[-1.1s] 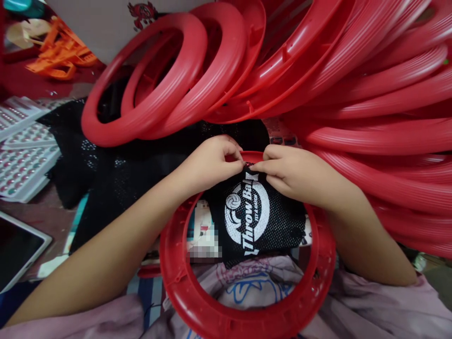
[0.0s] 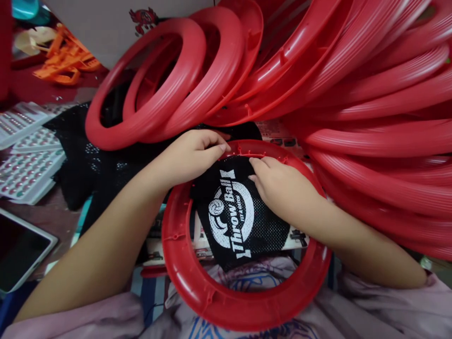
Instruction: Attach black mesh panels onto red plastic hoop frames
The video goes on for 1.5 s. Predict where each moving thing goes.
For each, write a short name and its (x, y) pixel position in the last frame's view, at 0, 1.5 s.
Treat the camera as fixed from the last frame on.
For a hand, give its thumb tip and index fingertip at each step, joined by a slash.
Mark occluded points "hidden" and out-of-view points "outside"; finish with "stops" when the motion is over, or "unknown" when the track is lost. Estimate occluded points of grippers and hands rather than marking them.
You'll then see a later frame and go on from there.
left hand: (230, 148)/(231, 156) (228, 169)/(222, 171)
right hand: (254, 177)/(251, 169) (265, 175)/(236, 169)

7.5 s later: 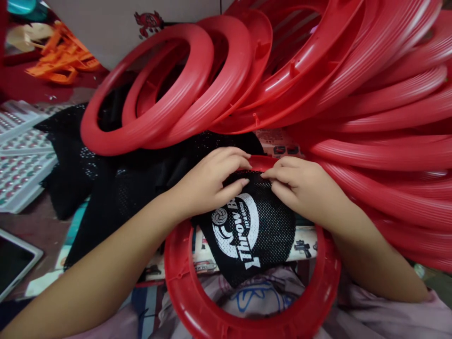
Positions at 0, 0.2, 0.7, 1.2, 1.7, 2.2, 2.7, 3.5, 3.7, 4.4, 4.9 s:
red plastic hoop frame: (252, 254) (252, 252) (250, 251) (246, 248) (246, 250) (246, 257) (246, 256) (246, 256) (246, 255) (246, 256) (250, 242)
black mesh panel with white logo: (246, 226) (248, 226) (248, 225) (240, 223) (235, 223) (235, 226) (235, 225) (236, 222) (236, 222) (238, 222) (235, 218)
left hand: (245, 178)/(251, 170) (246, 184)/(258, 174) (244, 182)/(258, 172) (227, 174)/(236, 163) (239, 164)/(250, 159) (239, 169)/(237, 174) (240, 165)/(235, 173) (238, 177)/(255, 173) (240, 178)/(257, 173) (238, 178)/(253, 172) (223, 172)/(231, 145)
right hand: (273, 178)/(260, 176) (276, 175)/(262, 174) (274, 172)/(264, 172) (276, 204)/(274, 204) (264, 189)/(266, 195) (265, 188)/(246, 180) (264, 184)/(248, 173) (274, 181)/(260, 179) (274, 180)/(262, 178) (275, 189)/(263, 185) (271, 188)/(259, 186)

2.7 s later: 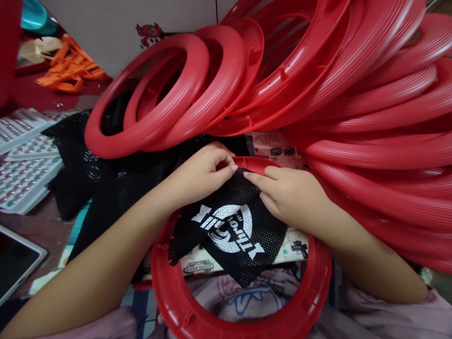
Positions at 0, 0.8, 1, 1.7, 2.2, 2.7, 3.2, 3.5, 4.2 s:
red plastic hoop frame: (242, 256) (241, 257) (242, 256) (242, 257) (246, 243) (247, 252) (246, 257) (247, 258) (246, 263)
left hand: (236, 167)/(232, 175) (234, 179)/(252, 174) (236, 179)/(253, 175) (235, 179)/(250, 173) (219, 174)/(227, 147) (239, 170)/(246, 164) (241, 174)/(241, 178) (242, 171)/(240, 175) (243, 175)/(250, 168)
right hand: (260, 185)/(244, 174) (269, 181)/(256, 180) (270, 180)/(258, 179) (270, 189)/(259, 186) (267, 189)/(256, 187) (264, 191)/(248, 186) (264, 189)/(249, 182) (262, 183)/(252, 180) (274, 182)/(259, 181)

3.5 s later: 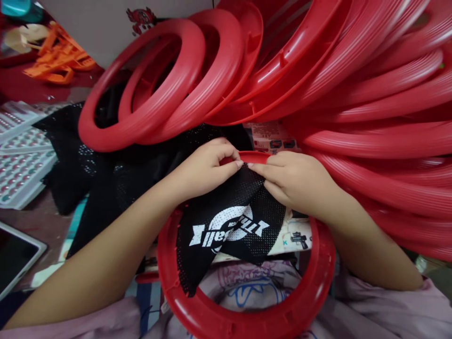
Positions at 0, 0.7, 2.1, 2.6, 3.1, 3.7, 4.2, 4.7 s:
red plastic hoop frame: (246, 249) (246, 253) (246, 250) (247, 251) (243, 237) (250, 240) (251, 248) (249, 246)
left hand: (241, 163)/(239, 168) (241, 167)/(249, 160) (240, 178)/(259, 165) (233, 173)/(257, 160) (217, 167)/(229, 146) (244, 164)/(249, 159) (245, 162)/(243, 165) (245, 157)/(240, 165)
right hand: (262, 175)/(251, 172) (273, 173)/(258, 173) (280, 167)/(267, 169) (278, 167)/(269, 164) (263, 198)/(267, 192) (268, 187)/(265, 189) (261, 193)/(255, 196) (267, 173)/(252, 168)

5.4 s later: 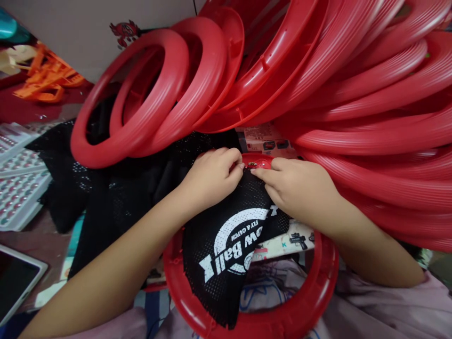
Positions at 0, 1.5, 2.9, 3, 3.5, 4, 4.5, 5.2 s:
red plastic hoop frame: (250, 250) (239, 243) (238, 252) (238, 252) (235, 251) (237, 250) stops
black mesh panel with white logo: (233, 235) (219, 241) (215, 252) (215, 251) (216, 248) stops
left hand: (241, 165)/(237, 172) (220, 168)/(243, 142) (219, 177)/(223, 173) (220, 181)/(223, 175) (221, 174)/(217, 177) (225, 166)/(223, 169) (226, 163)/(223, 167) (232, 162)/(241, 153)
right hand: (265, 179)/(254, 173) (257, 188)/(242, 191) (264, 199)/(227, 199) (265, 198)/(232, 203) (258, 188)/(226, 184) (253, 190)/(234, 169) (253, 190)/(235, 168) (247, 182)/(241, 177)

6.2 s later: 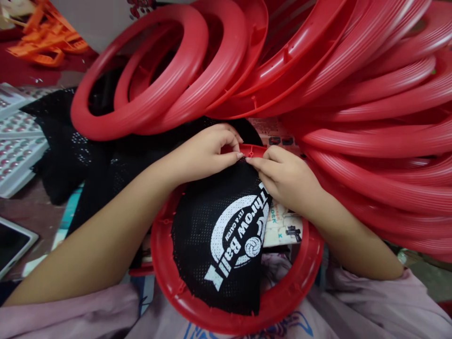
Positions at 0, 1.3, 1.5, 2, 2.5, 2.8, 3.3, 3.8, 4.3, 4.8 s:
red plastic hoop frame: (237, 239) (239, 238) (238, 238) (238, 219) (240, 236) (243, 236) (243, 236) (242, 238) (243, 238) (247, 238)
black mesh panel with white logo: (220, 232) (224, 231) (224, 231) (224, 219) (231, 237) (234, 234) (237, 234) (238, 233) (239, 233) (244, 233)
left hand: (243, 155)/(236, 158) (244, 166)/(259, 161) (244, 165)/(259, 161) (229, 150)/(237, 124) (246, 163)/(247, 147) (233, 152)/(240, 149) (244, 167)/(241, 162) (244, 153)/(237, 158) (244, 151)/(237, 157) (250, 167)/(254, 152)
right hand: (259, 167)/(246, 161) (268, 158)/(263, 155) (266, 157)/(261, 156) (268, 189)/(280, 199) (253, 185)/(258, 190) (265, 186)/(280, 185) (258, 176)/(247, 156) (262, 173)/(248, 165) (263, 173)/(252, 164) (275, 162)/(259, 160)

